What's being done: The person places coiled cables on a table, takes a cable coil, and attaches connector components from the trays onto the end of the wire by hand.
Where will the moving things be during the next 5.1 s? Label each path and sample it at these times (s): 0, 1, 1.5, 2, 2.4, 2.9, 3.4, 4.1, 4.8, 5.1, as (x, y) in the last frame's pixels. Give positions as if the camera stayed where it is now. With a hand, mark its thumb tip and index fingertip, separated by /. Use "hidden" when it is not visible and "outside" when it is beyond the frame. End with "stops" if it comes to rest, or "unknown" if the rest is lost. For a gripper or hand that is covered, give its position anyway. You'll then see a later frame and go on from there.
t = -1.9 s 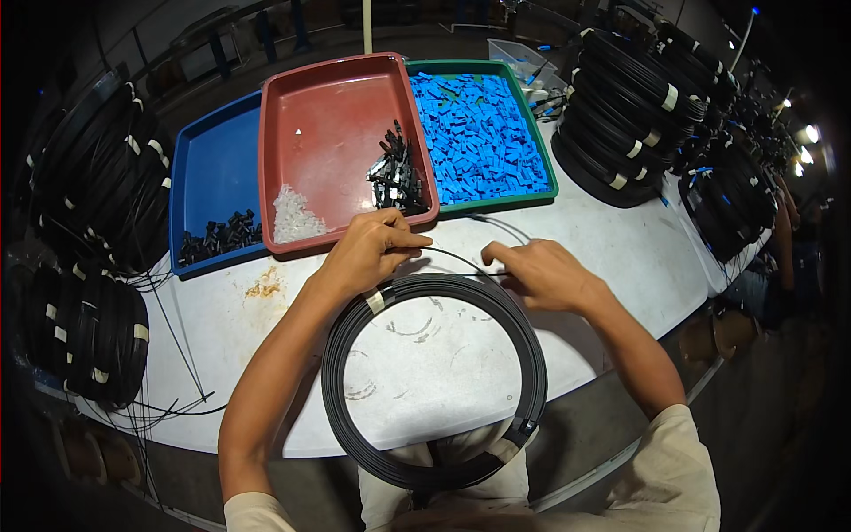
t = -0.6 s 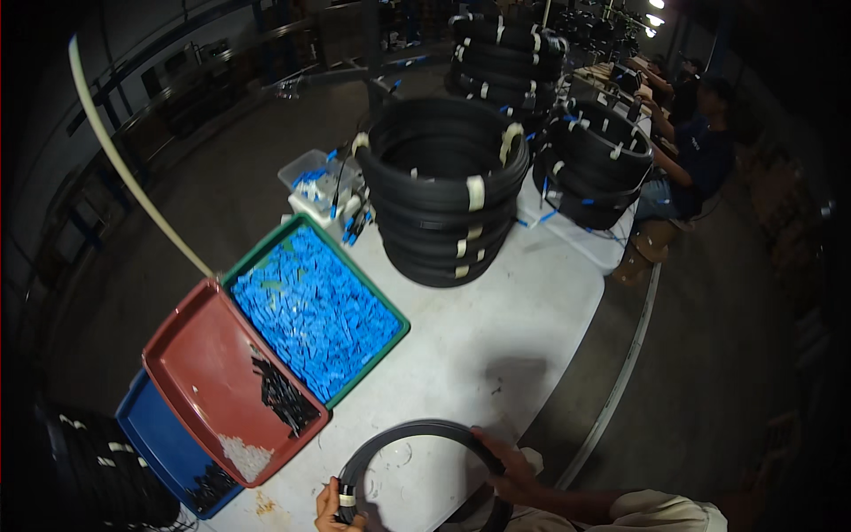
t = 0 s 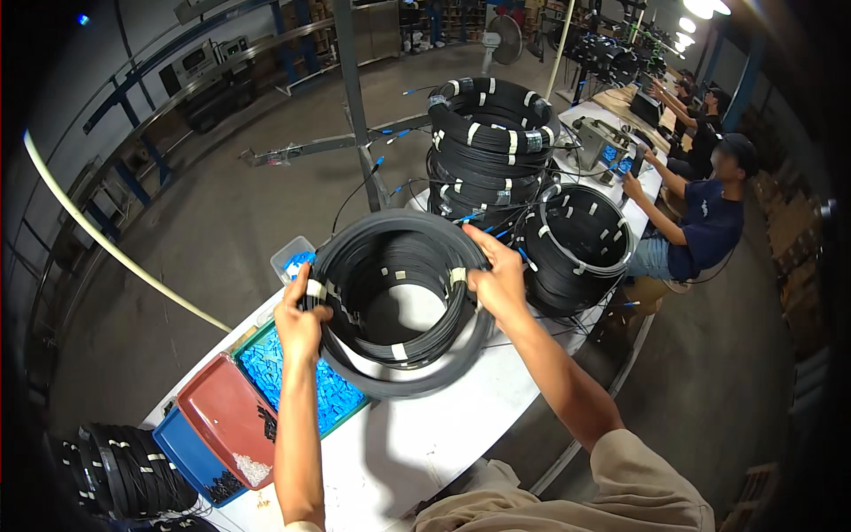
black taped cable coil: (398, 303) (381, 283) (381, 281) (383, 282) (384, 283) (384, 282) (386, 285) (378, 268) stops
left hand: (321, 317)/(306, 263) (322, 291)/(297, 251) (322, 309)/(306, 278) (324, 312)/(310, 280) (326, 313)/(310, 281) (282, 301)/(303, 282) (286, 304)/(311, 284) (283, 469)/(285, 444) outside outside
right hand: (473, 284)/(465, 229) (448, 258)/(444, 217) (447, 275)/(450, 223) (450, 270)/(458, 223) (452, 274)/(464, 225) (471, 272)/(461, 254) (472, 277)/(458, 259) (452, 413)/(446, 405) outside (200, 530)/(187, 504)

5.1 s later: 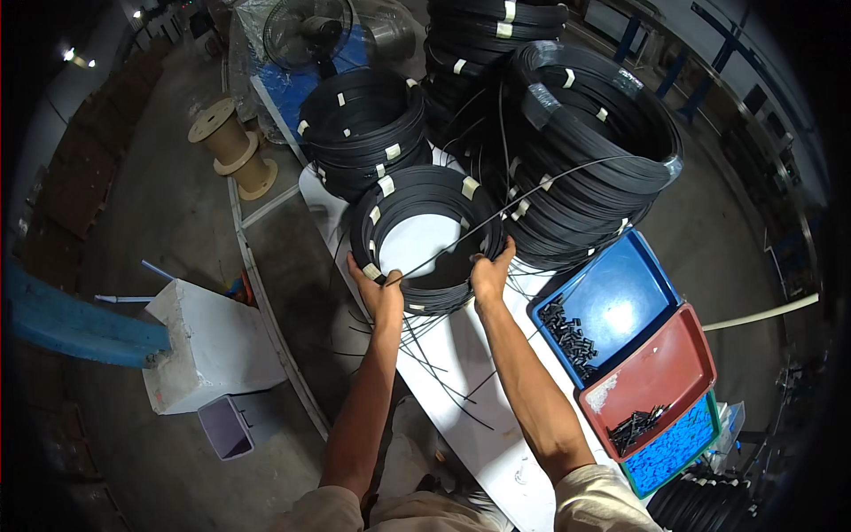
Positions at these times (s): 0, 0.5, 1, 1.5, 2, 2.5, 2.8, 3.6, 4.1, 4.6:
black taped cable coil: (428, 230) (484, 387) (540, 523) (548, 519) (552, 511) (550, 507) (565, 514) (559, 513) (560, 508) (547, 501)
left hand: (398, 268)/(351, 252) (392, 400)/(349, 330) (506, 453)/(553, 434) (536, 445)/(568, 443) (500, 409)/(494, 406) (502, 402)/(497, 395) (466, 425)/(463, 421) (543, 434)/(551, 430) (536, 451)/(555, 438) (556, 458)/(573, 458)
right hand: (471, 252)/(508, 236) (556, 369)/(564, 345) (514, 522)/(511, 516) (492, 521)/(485, 509) (567, 524)/(558, 524) (588, 450)/(587, 451) (595, 455)/(598, 454) (607, 472)/(612, 472) (584, 439)/(592, 428) (598, 437)/(596, 437)

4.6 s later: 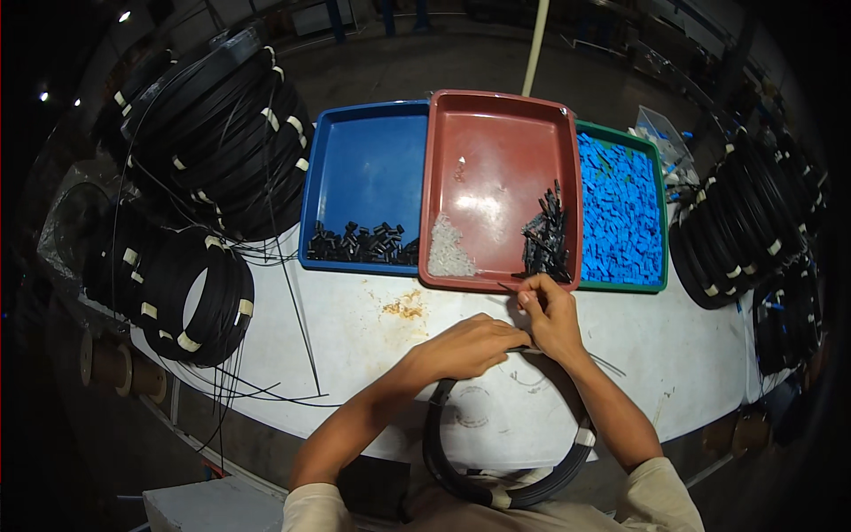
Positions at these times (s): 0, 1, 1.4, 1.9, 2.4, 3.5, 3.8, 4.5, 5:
black taped cable coil: (509, 423) (506, 416) (506, 413) (513, 411) (512, 411) (517, 407) stops
small black connector cap: hidden hidden (339, 237) (438, 243) (513, 301) (330, 236) hidden hidden hidden
left hand: (504, 360)/(525, 341) (311, 247)/(318, 235) (335, 237)/(333, 229) (437, 249)/(433, 237) (511, 307)/(509, 294) (335, 242)/(330, 230) (300, 238)/(307, 227) (310, 241)/(317, 230) (311, 231)/(318, 216)
right hand: (523, 294)/(522, 295) (523, 315)/(526, 314) (522, 317)/(523, 315) (542, 300)/(541, 295) (556, 307)/(557, 305) (569, 312)/(569, 308) stops

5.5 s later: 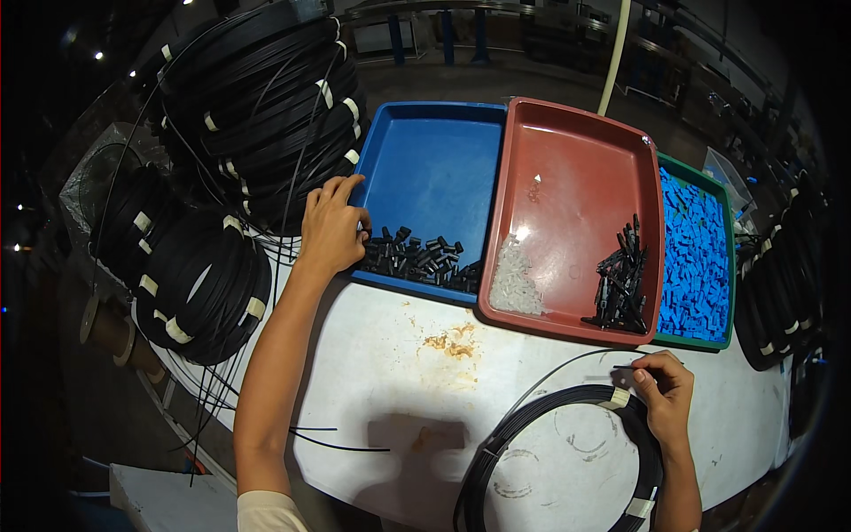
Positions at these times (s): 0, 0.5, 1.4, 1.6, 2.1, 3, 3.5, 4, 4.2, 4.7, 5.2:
black taped cable coil: (562, 474) (564, 475) (576, 484) (587, 485) (587, 485) (590, 488) (591, 488) (593, 488) (592, 488) (590, 487) (597, 484)
small black connector cap: hidden (389, 193) (601, 332) (604, 347) (615, 358) (612, 356) (619, 368) (635, 367) (631, 375) hidden hidden
left hand: (356, 237)/(365, 228) (393, 206)/(389, 186) (597, 344)/(594, 327) (598, 356)/(602, 339) (608, 364)/(610, 352) (605, 366)/(608, 353) (607, 375)/(615, 365) (610, 370)/(618, 355) (608, 376)/(615, 368) (620, 372)/(622, 350) (593, 279)/(611, 269)

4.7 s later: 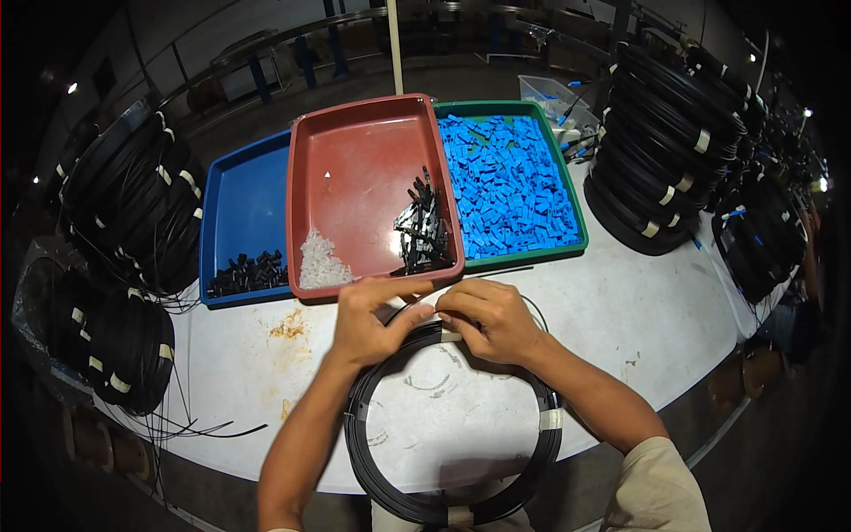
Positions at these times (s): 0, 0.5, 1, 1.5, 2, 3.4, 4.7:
black connector body: hidden hidden hidden hidden (429, 263) (427, 300) (436, 307)
left hand: (429, 306)/(425, 287) (402, 236)/(416, 222) (416, 246)/(420, 232) (440, 254)/(443, 245) (414, 271)/(410, 258) (430, 307)/(430, 283) (421, 306)/(428, 295)
right hand: (450, 318)/(445, 307) (449, 322)/(445, 312) (449, 323)/(447, 316) (449, 325)/(447, 317) (454, 297)/(451, 288) (460, 314)/(441, 301) (460, 303)/(454, 298)

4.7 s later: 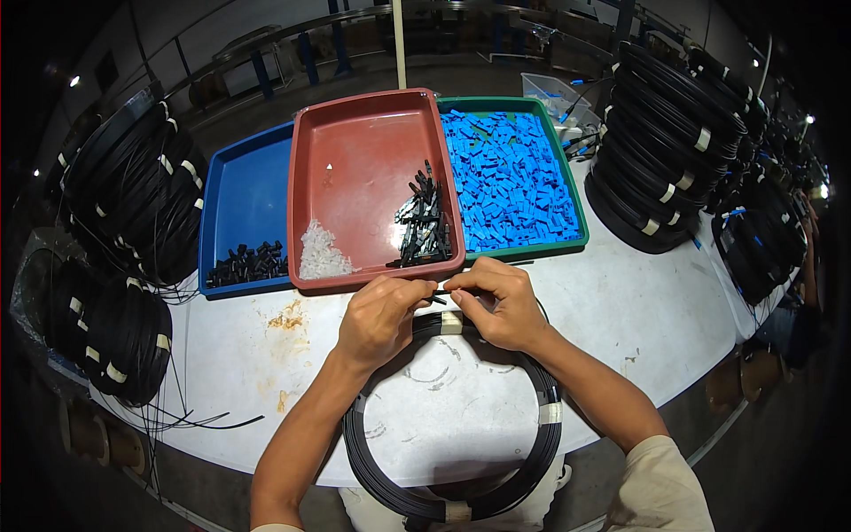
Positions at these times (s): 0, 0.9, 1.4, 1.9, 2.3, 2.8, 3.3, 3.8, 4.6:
left hand: (421, 297)/(428, 285) (432, 303)/(432, 289) stops

